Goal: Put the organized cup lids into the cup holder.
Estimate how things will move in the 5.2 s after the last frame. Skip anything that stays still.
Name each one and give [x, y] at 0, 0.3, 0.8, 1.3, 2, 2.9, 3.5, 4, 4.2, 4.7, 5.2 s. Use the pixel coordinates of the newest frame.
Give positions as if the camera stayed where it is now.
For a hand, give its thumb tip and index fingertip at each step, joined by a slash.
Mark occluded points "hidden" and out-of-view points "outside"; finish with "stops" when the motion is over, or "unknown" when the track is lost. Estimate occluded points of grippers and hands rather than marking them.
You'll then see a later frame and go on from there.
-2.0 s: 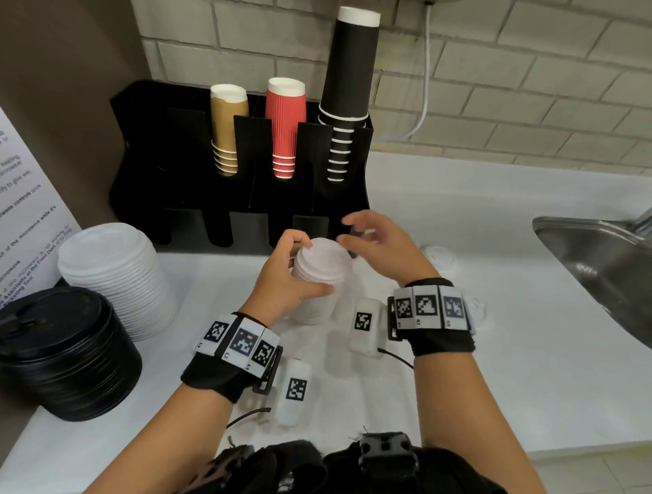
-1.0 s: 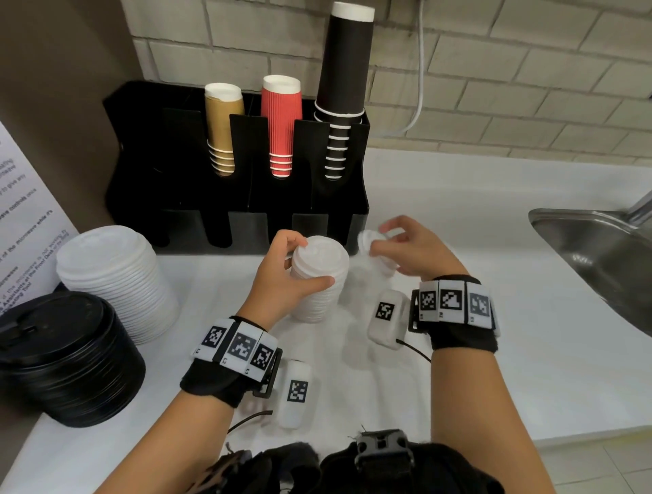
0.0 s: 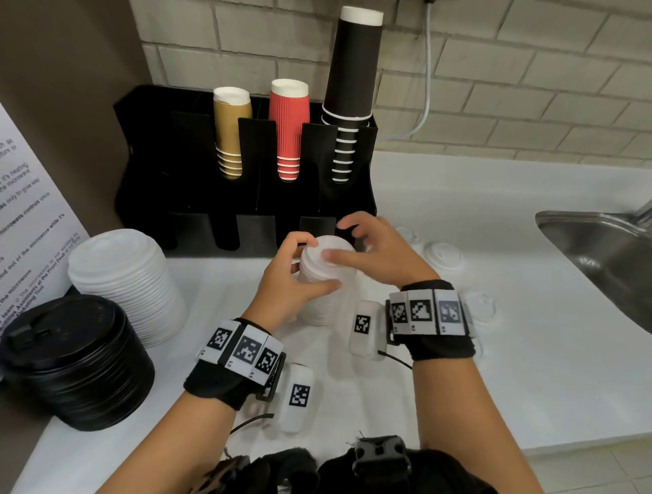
small white lid: [477, 349] [445, 324] [396, 285] [350, 249] [325, 255] [331, 250] [331, 250] hidden hidden hidden hidden
small white lid: [479, 307] [479, 307] [479, 307] [479, 307] [479, 307] [436, 300] [415, 297] [341, 246] [332, 248] stops
small white lid: [444, 257] [444, 257] [444, 257] [444, 257] [444, 257] [444, 257] [444, 257] [444, 257] [444, 257] [444, 257] [420, 246]
left hand: [338, 283]/[318, 246] [340, 277]/[321, 248] [341, 274]/[319, 248] [345, 281]/[313, 238] [345, 284]/[322, 246] [344, 271]/[327, 244] [345, 274]/[322, 235] [345, 279]/[318, 237] [346, 280]/[305, 225] [342, 283]/[325, 250] [339, 280]/[326, 250]
right hand: [326, 254]/[337, 227] [416, 303]/[434, 283] [421, 333]/[433, 308] [341, 255]/[350, 228] [314, 271]/[314, 229] [462, 289]/[464, 281] [408, 302]/[408, 278] [335, 256]/[336, 229] [327, 261]/[325, 231] [350, 235]/[357, 215] [431, 265]/[452, 258]

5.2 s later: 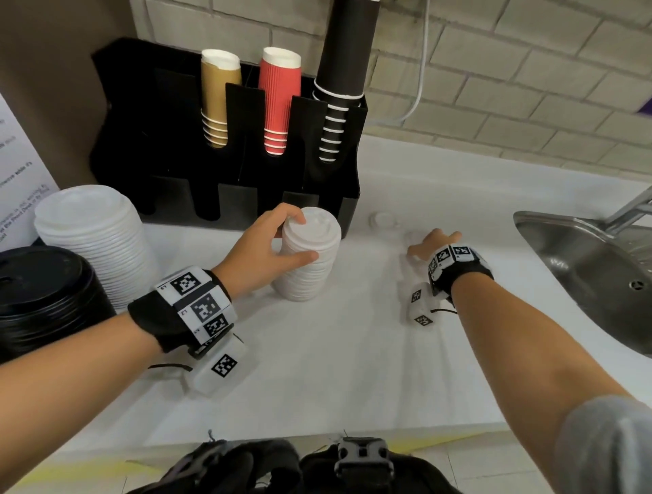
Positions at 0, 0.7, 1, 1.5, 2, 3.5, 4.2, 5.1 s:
tall stack of small white lids: [307, 255] [308, 254] [309, 256] [309, 258] [310, 250] [309, 248] [307, 247] [343, 229]
small white lid: [397, 226] [370, 214] [323, 209] [313, 219] [312, 220] hidden hidden hidden
small white lid: [384, 221] hidden hidden hidden hidden [316, 213] [314, 212] hidden
left hand: [316, 254]/[305, 224] [321, 253]/[305, 221] [324, 251]/[307, 221] [323, 249]/[283, 195] [321, 249]/[299, 221] [328, 246]/[282, 190] [312, 212]/[284, 203] [316, 207]/[325, 233]
right hand: [409, 252]/[431, 247] [367, 209]/[371, 193] [322, 211]/[313, 189] [308, 232]/[295, 206] [373, 215]/[390, 205] [311, 223]/[306, 195] [310, 220]/[299, 188] [347, 201]/[333, 181]

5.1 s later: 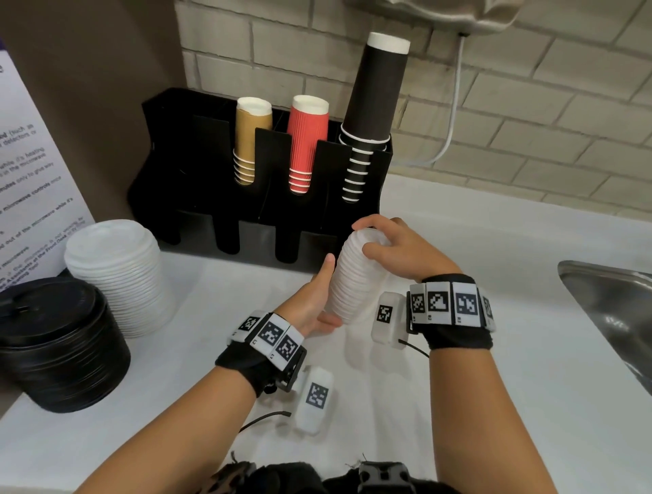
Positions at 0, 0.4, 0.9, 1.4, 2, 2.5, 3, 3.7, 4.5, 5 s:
tall stack of small white lids: [357, 276] [362, 277] [362, 277] [345, 255] stops
short stack of small white lids: hidden hidden hidden [293, 218] [209, 227] [199, 234] [221, 235] [210, 184] [215, 226] [201, 222]
left hand: [331, 250]/[341, 275] [312, 250]/[323, 270] [276, 236]/[295, 247] [274, 195]/[288, 183] [213, 192]/[250, 197] [211, 200]/[255, 203] [225, 206]/[257, 214] [206, 233]/[238, 248] [207, 240]/[234, 256] [217, 235]/[239, 247]
right hand: [364, 246]/[351, 225] [358, 261]/[358, 225] [363, 256]/[364, 220] [292, 230]/[294, 179] [223, 251]/[220, 193] [219, 258]/[219, 201] [224, 272]/[219, 210] [226, 216]/[230, 162] [223, 217]/[230, 205] [339, 247]/[366, 235]

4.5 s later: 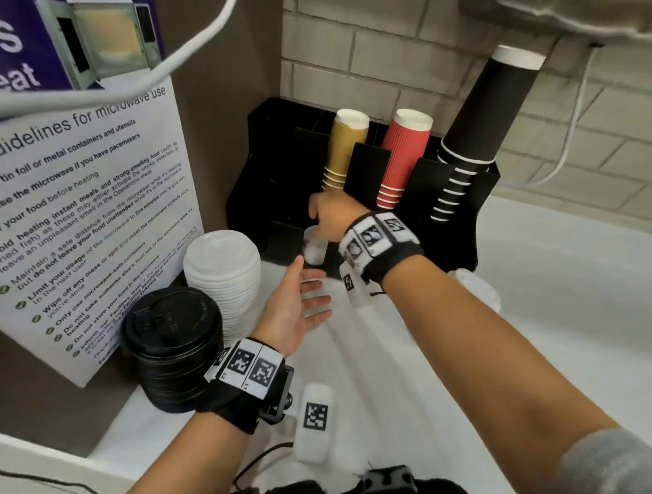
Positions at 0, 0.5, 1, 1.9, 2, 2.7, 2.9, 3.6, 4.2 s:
short stack of small white lids: hidden hidden [471, 280] [372, 268] [372, 268] [359, 244] [335, 196] [309, 234] [322, 235]
left hand: [303, 257]/[328, 274] [314, 252]/[333, 266] [327, 258]/[343, 269] [381, 292]/[360, 226] [387, 297]/[361, 228] [356, 272]/[331, 226] [324, 262]/[330, 263] [320, 275]/[333, 277] [316, 273]/[329, 275]
right hand: [313, 231]/[319, 219] [438, 276]/[467, 264] [445, 285]/[476, 262] [366, 277]/[367, 235] [369, 282]/[367, 237] [347, 254]/[361, 210] [321, 215]/[342, 171] [317, 251]/[312, 211] [369, 208]/[386, 198]

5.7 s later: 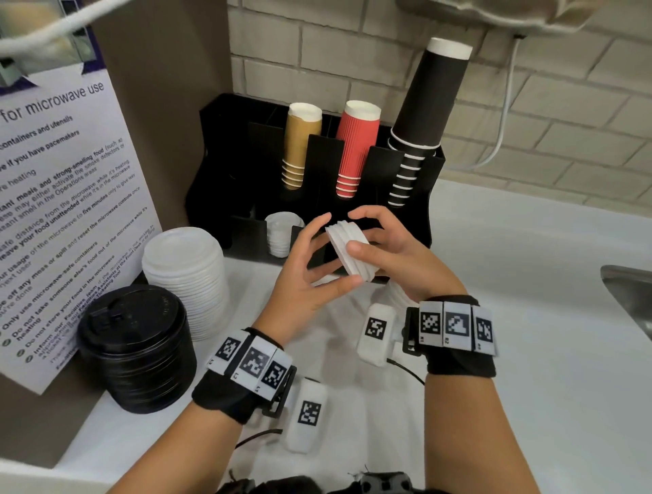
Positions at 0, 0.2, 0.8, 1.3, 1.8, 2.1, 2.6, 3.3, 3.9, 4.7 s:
short stack of small white lids: [351, 250] [345, 250] [339, 249] [279, 189] [271, 218] [271, 220] [284, 216] stops
short stack of small white lids: hidden hidden hidden hidden hidden hidden hidden [415, 276] [338, 255] [332, 261]
left hand: [358, 278]/[332, 216] [355, 276]/[331, 213] [349, 277]/[324, 214] [308, 275]/[311, 266] [297, 277]/[301, 270] [297, 278]/[301, 271] [298, 273]/[301, 267] [317, 278]/[322, 273] [350, 290]/[328, 227] [346, 293]/[325, 232]
right hand: [346, 244]/[344, 215] [345, 256]/[340, 221] [334, 269]/[332, 225] [275, 215]/[275, 171] [278, 238]/[270, 201] [276, 243]/[276, 200] [359, 221]/[377, 215] [395, 288]/[419, 264] [328, 266]/[332, 232] [327, 283]/[324, 235]

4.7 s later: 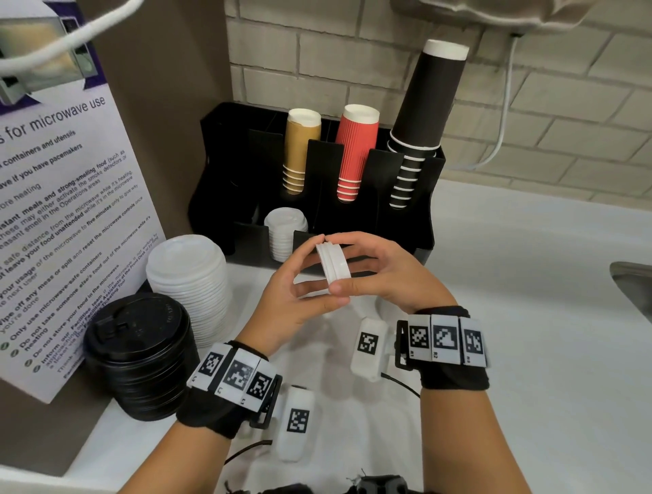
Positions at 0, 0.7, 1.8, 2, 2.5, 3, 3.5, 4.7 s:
short stack of small white lids: [333, 265] [277, 206] [280, 213] stops
short stack of small white lids: hidden hidden hidden hidden [409, 285] [347, 258] [338, 262] [296, 199]
left hand: [349, 297]/[326, 235] [301, 271]/[300, 256] [301, 269]/[301, 257] [307, 271]/[309, 258] [320, 272]/[323, 260] [360, 295]/[336, 229] [349, 295]/[331, 228] [323, 280]/[302, 248]
right hand: [328, 287]/[325, 239] [281, 224]/[274, 188] [370, 228]/[391, 219] [391, 290]/[418, 271] [394, 301]/[423, 273] [338, 277]/[344, 235] [326, 272]/[327, 234] [285, 212]/[283, 176]

